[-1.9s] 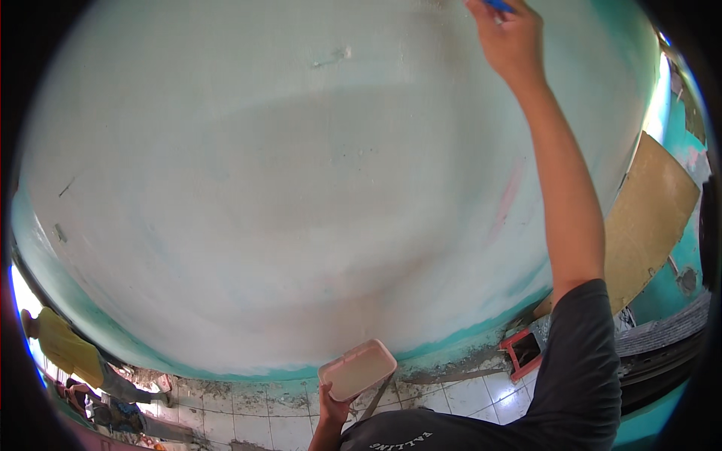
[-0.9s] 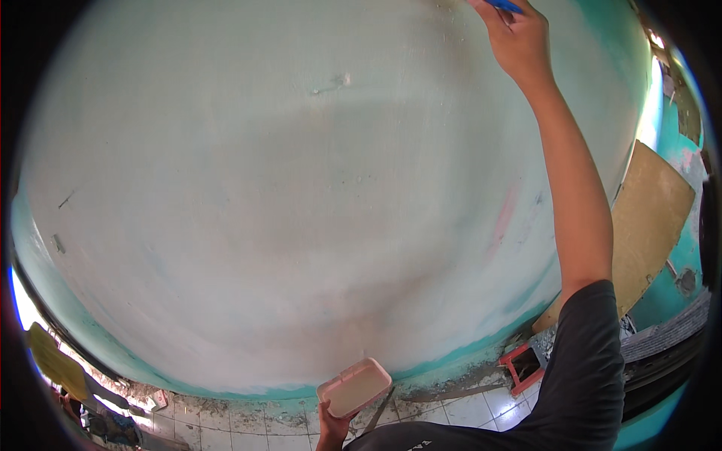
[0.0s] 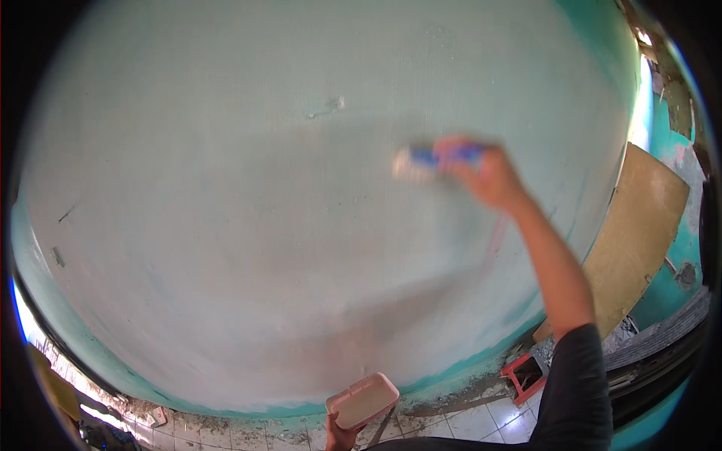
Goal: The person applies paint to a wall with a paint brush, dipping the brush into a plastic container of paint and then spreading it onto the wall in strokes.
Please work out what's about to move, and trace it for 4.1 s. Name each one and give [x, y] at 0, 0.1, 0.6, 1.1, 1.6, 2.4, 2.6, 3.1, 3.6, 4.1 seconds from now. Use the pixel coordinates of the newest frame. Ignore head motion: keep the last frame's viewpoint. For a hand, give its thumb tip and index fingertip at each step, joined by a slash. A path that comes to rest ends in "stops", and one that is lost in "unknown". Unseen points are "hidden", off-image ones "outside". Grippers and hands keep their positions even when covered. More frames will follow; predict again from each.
blue-handled paint brush: [431, 158] [441, 59] [390, 258] [385, 247] [417, 49] [397, 107] [391, 180] [377, 310] outside [378, 338]
left hand: [336, 412]/[348, 399] [345, 413]/[345, 401] [332, 418]/[343, 404] [337, 419]/[350, 407] [335, 418]/[346, 404] [336, 416]/[347, 402] [334, 419]/[345, 405] [335, 414]/[346, 401] [358, 420]/[341, 407] [334, 420]/[342, 407]
right hand: [447, 164]/[441, 153] [457, 57]/[454, 49] [402, 279]/[391, 278] [400, 257]/[395, 245] [425, 68]/[421, 55] [408, 99]/[403, 91] [419, 4]/outside [382, 319]/[375, 313] outside [384, 355]/[378, 353]

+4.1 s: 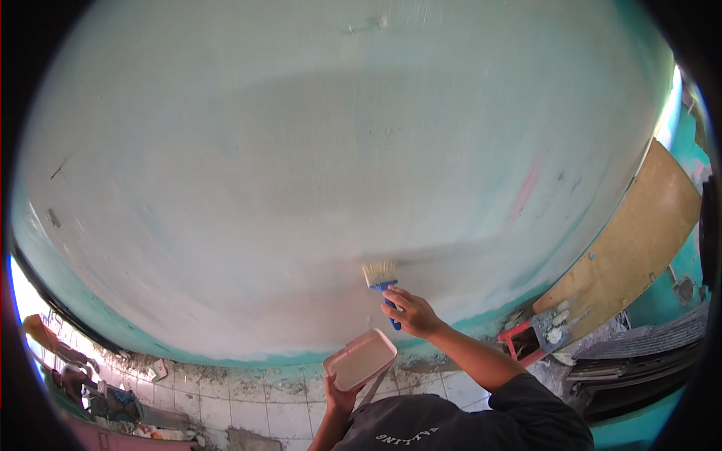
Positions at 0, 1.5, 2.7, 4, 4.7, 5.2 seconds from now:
blue-handled paint brush: [386, 290] [436, 302] [472, 252] [461, 186] [407, 298] [475, 5]
pink plastic paint container: [360, 360] [363, 370] [328, 348] [320, 347] [316, 350] [312, 344]
left hand: [333, 375]/[342, 360] [337, 383]/[344, 371] [297, 352]/[312, 341] [291, 351]/[305, 341] [290, 352]/[306, 342] [286, 348]/[298, 341]
right hand: [390, 308]/[385, 306] [448, 305]/[449, 310] [484, 275]/[484, 278] [484, 212]/[483, 216] [425, 299]/[425, 306] outside/[519, 6]

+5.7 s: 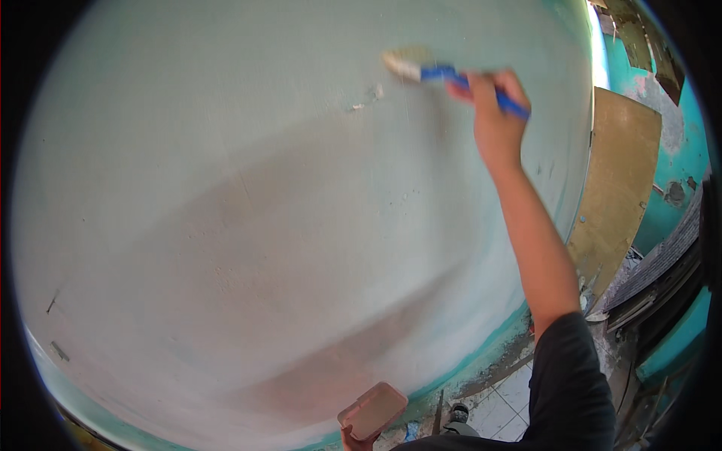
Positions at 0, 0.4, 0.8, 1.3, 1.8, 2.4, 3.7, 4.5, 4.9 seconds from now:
blue-handled paint brush: [444, 74] [427, 340] [431, 139] [436, 137] [432, 348] [450, 281] [452, 368] [524, 368] [510, 378]
pink plastic paint container: [372, 410] [375, 409] [368, 411] [368, 412] [373, 406] [368, 416] [385, 422] [480, 390] [480, 395]
left hand: [356, 424]/[360, 412] [352, 424]/[360, 408] [348, 427]/[354, 412] [343, 430]/[350, 414] [349, 421]/[357, 406] [344, 434]/[349, 419] [363, 440]/[365, 425] [457, 408]/[459, 389] [464, 411]/[459, 391]
right hand: [471, 79]/[473, 92] [436, 340]/[441, 345] [448, 118]/[459, 134] [454, 147]/[453, 156] [438, 344]/[441, 349] [467, 292]/[467, 295] [458, 362]/[461, 363] [536, 366]/[540, 356] [514, 375]/[516, 370]

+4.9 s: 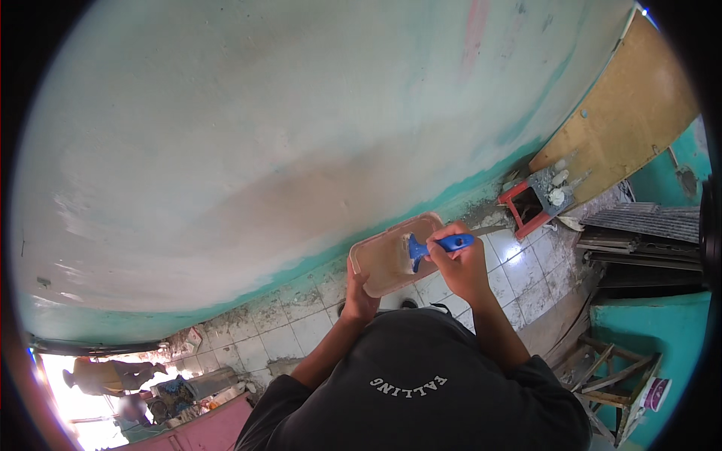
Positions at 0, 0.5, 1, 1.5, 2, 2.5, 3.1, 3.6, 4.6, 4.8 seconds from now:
blue-handled paint brush: [426, 248] [363, 232] [304, 249] [291, 248] [286, 245] [305, 250] [320, 248] outside hidden hidden
pink plastic paint container: [393, 256] [336, 244] [298, 247] [289, 251] [280, 243] [283, 247] [288, 245] [293, 244] [299, 237] [286, 239]
left hand: [367, 271]/[371, 245] [303, 258]/[316, 238] [274, 258]/[284, 240] [264, 260]/[276, 241] [254, 257]/[264, 236] [256, 259]/[265, 239] [262, 256]/[270, 237] [264, 256]/[274, 238] [267, 243]/[289, 233] [257, 247]/[278, 232]
right hand: [432, 246]/[437, 239] [381, 224]/[388, 221] [313, 242]/[319, 242] [298, 254]/[301, 249] [298, 251]/[298, 247] [320, 255]/[322, 250] [335, 245]/[342, 246] outside unknown

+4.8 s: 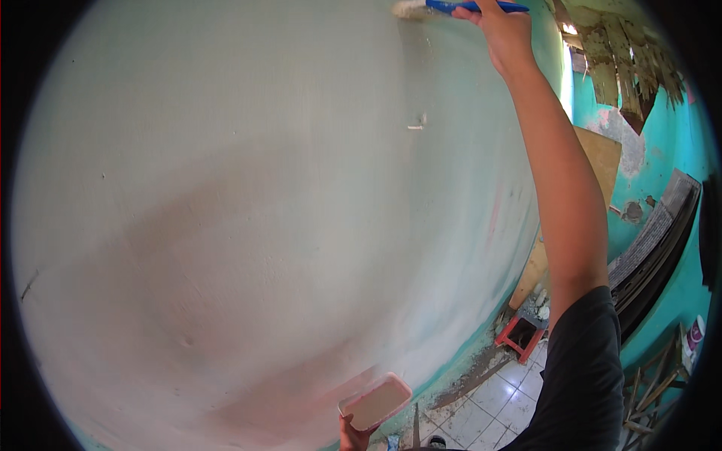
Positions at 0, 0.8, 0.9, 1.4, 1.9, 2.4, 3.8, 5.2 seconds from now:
blue-handled paint brush: [444, 7] [433, 250] [434, 199] [429, 274] [426, 269] [409, 361] [423, 301] [423, 386]
pink plastic paint container: [376, 403] [375, 403] [376, 403] [377, 405] [377, 413] [363, 421] hidden [355, 432]
left hand: [350, 413]/[361, 400] [352, 417]/[357, 402] [350, 416]/[358, 402] [351, 418]/[358, 404] [351, 427]/[354, 412] [341, 437]/[342, 421] unknown
right hand: outside/[474, 10] [450, 239]/[458, 253] [457, 179]/[465, 196] [447, 281]/[445, 290] [436, 259]/[440, 269] [415, 360]/[420, 364] [432, 312]/[437, 318] [435, 385]/[436, 388]

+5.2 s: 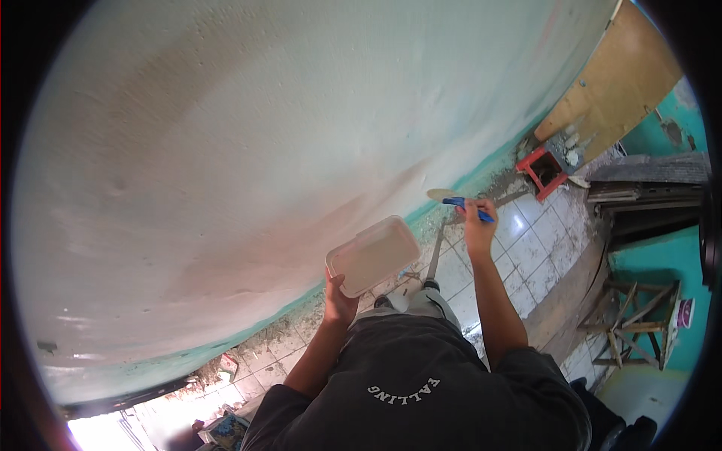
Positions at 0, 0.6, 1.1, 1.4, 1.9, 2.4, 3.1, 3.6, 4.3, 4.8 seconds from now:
blue-handled paint brush: [455, 202] [428, 255] [413, 264] [394, 271] [385, 263] [394, 258] [412, 269] [417, 256] [490, 162] hidden
pink plastic paint container: [372, 256] [384, 269] [383, 269] [374, 271] [369, 268] [371, 264] [371, 256] [386, 244] [437, 203] [436, 205]
left hand: [341, 276]/[347, 253] [353, 286]/[363, 264] [352, 289]/[362, 265] [348, 292]/[356, 261] [344, 289]/[348, 257] [345, 285]/[345, 256] [342, 278]/[345, 251] [358, 264]/[357, 239] [408, 223]/[411, 200] [417, 230]/[417, 207]
right hand: [468, 202]/[470, 207] [447, 255]/[451, 259] [419, 264]/[427, 268] [397, 271]/[409, 273] [389, 260]/[400, 264] [399, 252]/[409, 257] [427, 260]/[433, 270] [430, 247]/[438, 260] [520, 148]/[514, 164] unknown

